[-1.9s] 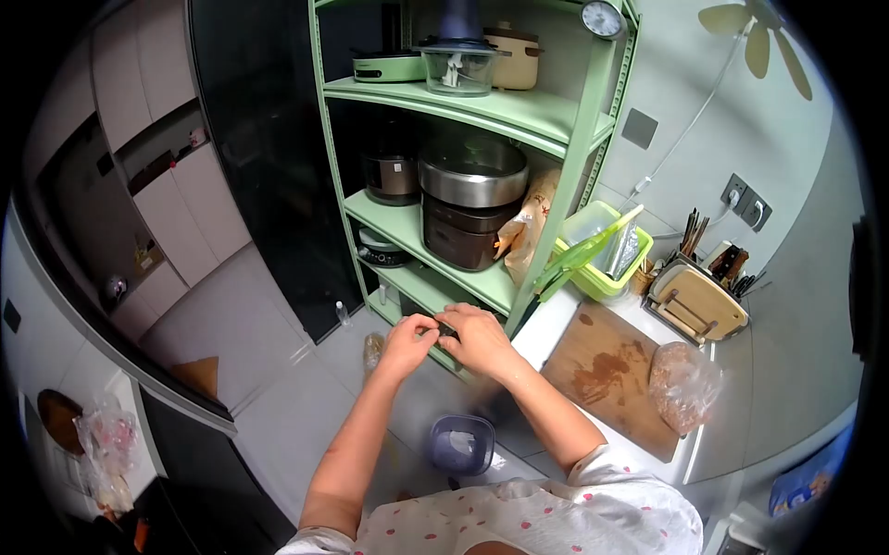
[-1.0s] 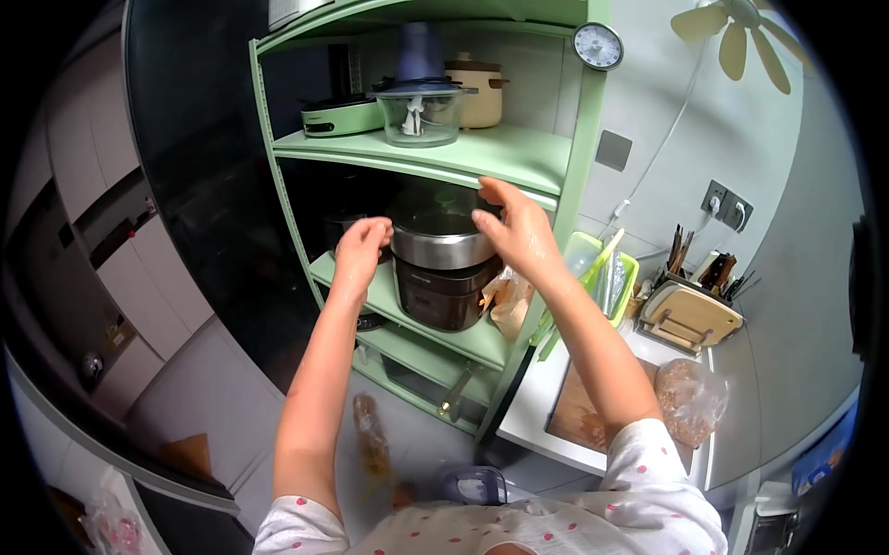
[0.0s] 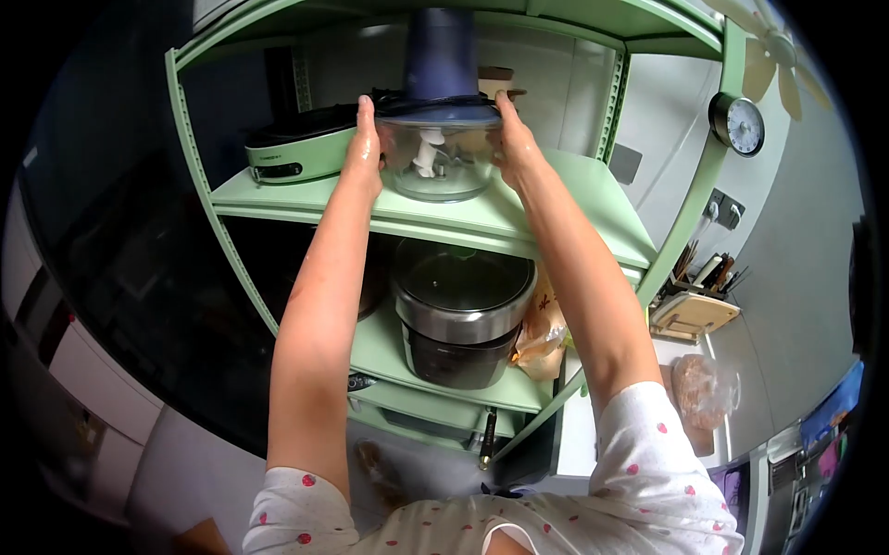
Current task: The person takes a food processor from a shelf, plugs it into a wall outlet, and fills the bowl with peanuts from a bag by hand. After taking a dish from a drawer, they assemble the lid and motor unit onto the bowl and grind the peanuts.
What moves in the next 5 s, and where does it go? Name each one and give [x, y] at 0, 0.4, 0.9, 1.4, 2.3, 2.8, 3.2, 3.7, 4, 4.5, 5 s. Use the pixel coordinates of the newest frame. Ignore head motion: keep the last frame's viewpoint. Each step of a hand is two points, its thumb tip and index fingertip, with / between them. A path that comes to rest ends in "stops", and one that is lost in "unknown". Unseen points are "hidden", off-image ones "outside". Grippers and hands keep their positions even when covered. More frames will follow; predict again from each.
blue food processor motor unit: [440, 55] [445, 61] [429, 46] [396, 46] [608, 484] [676, 449] [702, 410] [701, 390] [703, 383] stops
translucent blue lid: [438, 112] [441, 114] [425, 119] [402, 145] [563, 511] [638, 483] [674, 445] [680, 419] [680, 410] stops
glass bowl with blade: [438, 161] [436, 164] [419, 181] [402, 228] [551, 532] [622, 505] [661, 464] [672, 436] [674, 425] stops
black plug with cord: hidden hidden hidden hidden hidden hidden [653, 403] [658, 385] [661, 375] stops
left hand: [367, 99]/[384, 128] [373, 96]/[389, 111] [334, 105]/[358, 113] [281, 140]/[321, 142] [497, 554]/[498, 511] [610, 476]/[613, 460] [661, 436]/[657, 424] [674, 416]/[665, 400] [678, 404]/[668, 389] [659, 402]/[655, 400] [655, 404]/[654, 406]
right hand: [500, 92]/[495, 110] [498, 98]/[481, 111] [491, 103]/[472, 109] [499, 129]/[469, 146] [630, 493]/[607, 454] [684, 469]/[672, 454] [706, 426]/[697, 422] [704, 404]/[692, 399] [707, 396]/[696, 392] [715, 403]/[713, 407] [745, 347]/[745, 351]

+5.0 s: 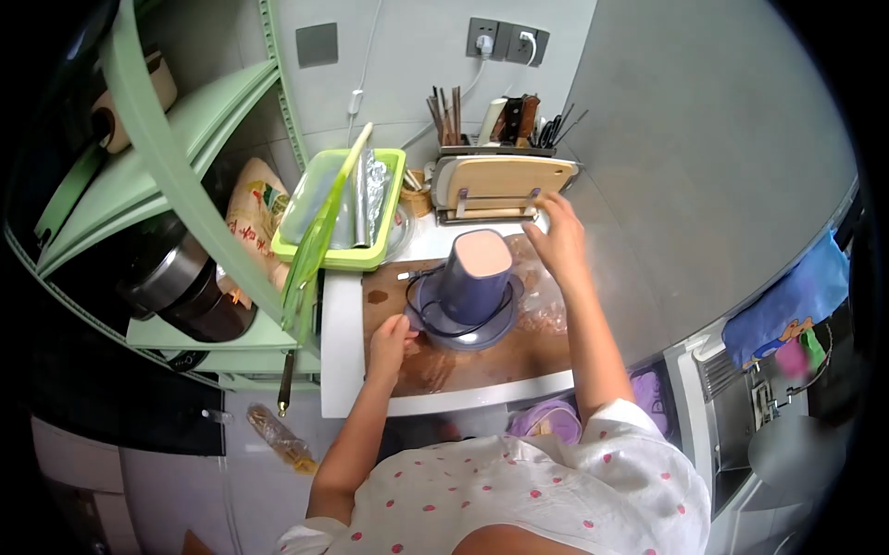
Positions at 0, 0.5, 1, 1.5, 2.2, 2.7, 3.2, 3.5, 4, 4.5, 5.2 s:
white plug with cable: [483, 44] [483, 44] [483, 43] [483, 42] [434, 20] [324, 140] [307, 159] [291, 154] [297, 150] [304, 146] [304, 146]
right hand: [538, 210]/[546, 215] [495, 115]/[502, 113] [479, 50]/[496, 55] [481, 47]/[493, 50] [432, 29]/[446, 31] [336, 145]/[335, 136] [320, 161]/[316, 155] [314, 153]/[299, 149] [343, 149]/[337, 149] [350, 124]/[349, 126] [355, 135]/[351, 136]

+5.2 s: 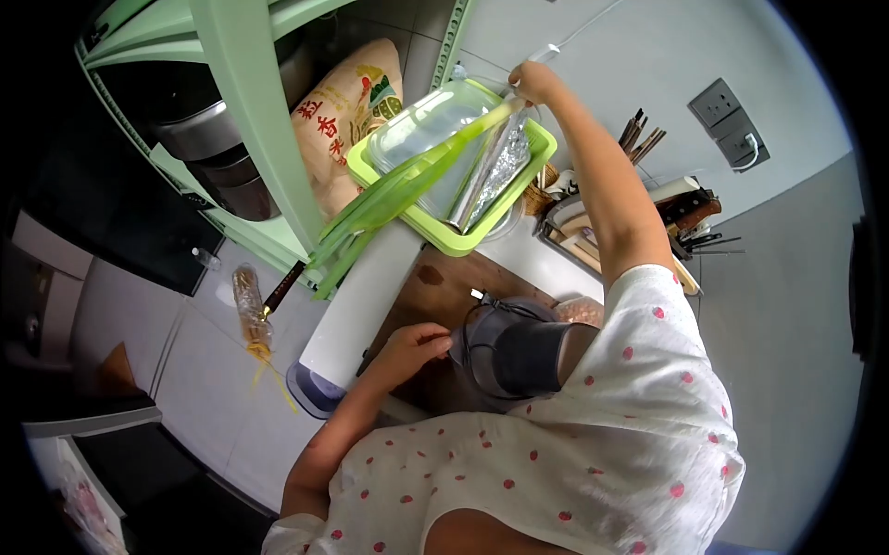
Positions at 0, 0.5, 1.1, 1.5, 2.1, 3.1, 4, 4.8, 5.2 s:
blue food processor motor unit: [542, 358] [542, 358] [542, 358] [542, 358] [557, 359] [586, 365] [419, 320] [362, 335] [369, 331]
black plug with cord: [486, 298] [486, 298] [486, 298] [486, 298] [486, 298] [486, 298] [486, 298] [486, 298] [453, 316]
left hand: [447, 343]/[450, 342] [449, 341]/[452, 343] [450, 340]/[451, 339] [454, 338]/[460, 342] [524, 385]/[527, 322] [596, 415]/[605, 349] [424, 347]/[403, 282] [373, 359]/[343, 312] [379, 355]/[353, 307]
right hand: [521, 91]/[515, 88] [540, 103]/[526, 87] [520, 97]/[514, 90] [574, 182]/[567, 156] [556, 413]/[606, 383] [614, 409]/[640, 358] [507, 359]/[496, 335] [416, 423]/[421, 406] [426, 398]/[435, 383]

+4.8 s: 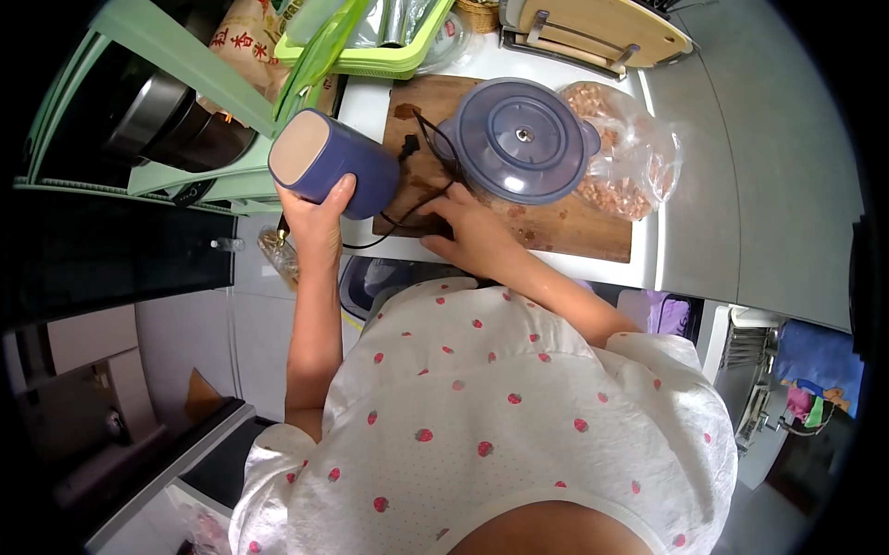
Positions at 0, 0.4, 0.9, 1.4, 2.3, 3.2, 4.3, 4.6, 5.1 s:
blue food processor motor unit: [335, 164] [342, 160] [340, 137] [335, 132] [281, 177] [286, 174] [270, 177] [282, 171] [292, 158]
black plug with cord: [410, 144] [407, 152] [404, 160] [401, 161] hidden [467, 22] [534, 21] outside outside
left hand: [347, 174]/[305, 149] [354, 169]/[315, 143] [350, 142]/[313, 121] [347, 138]/[306, 116] [285, 193]/[249, 172] [277, 193]/[250, 170] [243, 194]/[234, 174] [256, 185]/[246, 163] [272, 171]/[258, 151]
right hand: [433, 238]/[431, 217] [433, 206]/[436, 187] [478, 237]/[481, 251] [406, 249]/[410, 230] outside/[402, 11] outside outside outside unknown

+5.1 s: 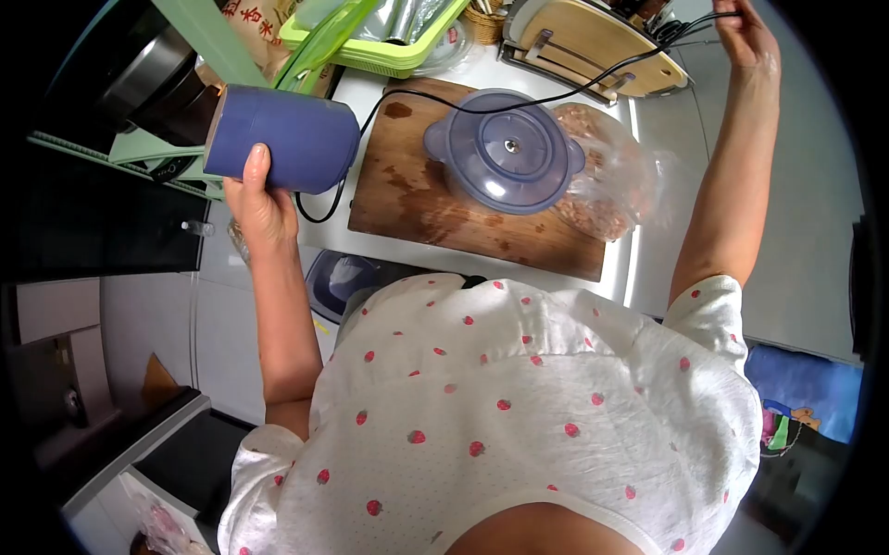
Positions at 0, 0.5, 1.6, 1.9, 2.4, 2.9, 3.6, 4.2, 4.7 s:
blue food processor motor unit: [282, 139] [382, 41] outside outside [517, 15] [513, 34] [495, 59] [505, 57] [500, 44]
black plug with cord: [650, 22] [730, 44] [618, 102] [618, 102] [618, 102] [618, 102] [618, 102] [620, 105] [641, 76]
left hand: [261, 147]/[250, 127] [368, 40]/[335, 18] outside outside [526, 23]/outside [514, 53]/[496, 4] [488, 79]/[484, 30] [495, 81]/[484, 32] [619, 34]/[613, 69]

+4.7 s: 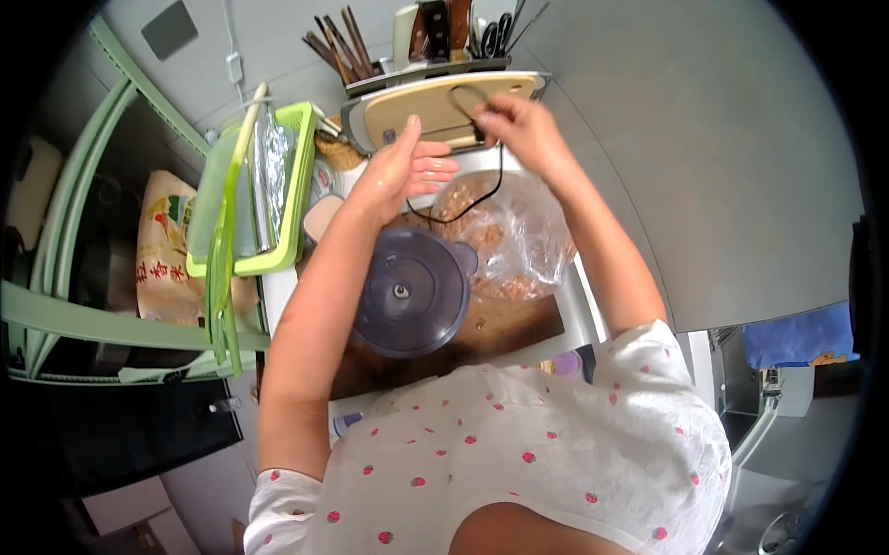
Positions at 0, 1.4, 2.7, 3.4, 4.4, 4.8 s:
black plug with cord: [478, 132] outside outside outside hidden hidden
left hand: [419, 121]/[444, 152] [441, 47]/[461, 44] [388, 41]/[399, 23] [366, 53]/[377, 35] [276, 223]/[283, 204] [316, 313]/[320, 299]
right hand: [481, 118]/[480, 115] outside outside outside outside [471, 257]/[475, 241]

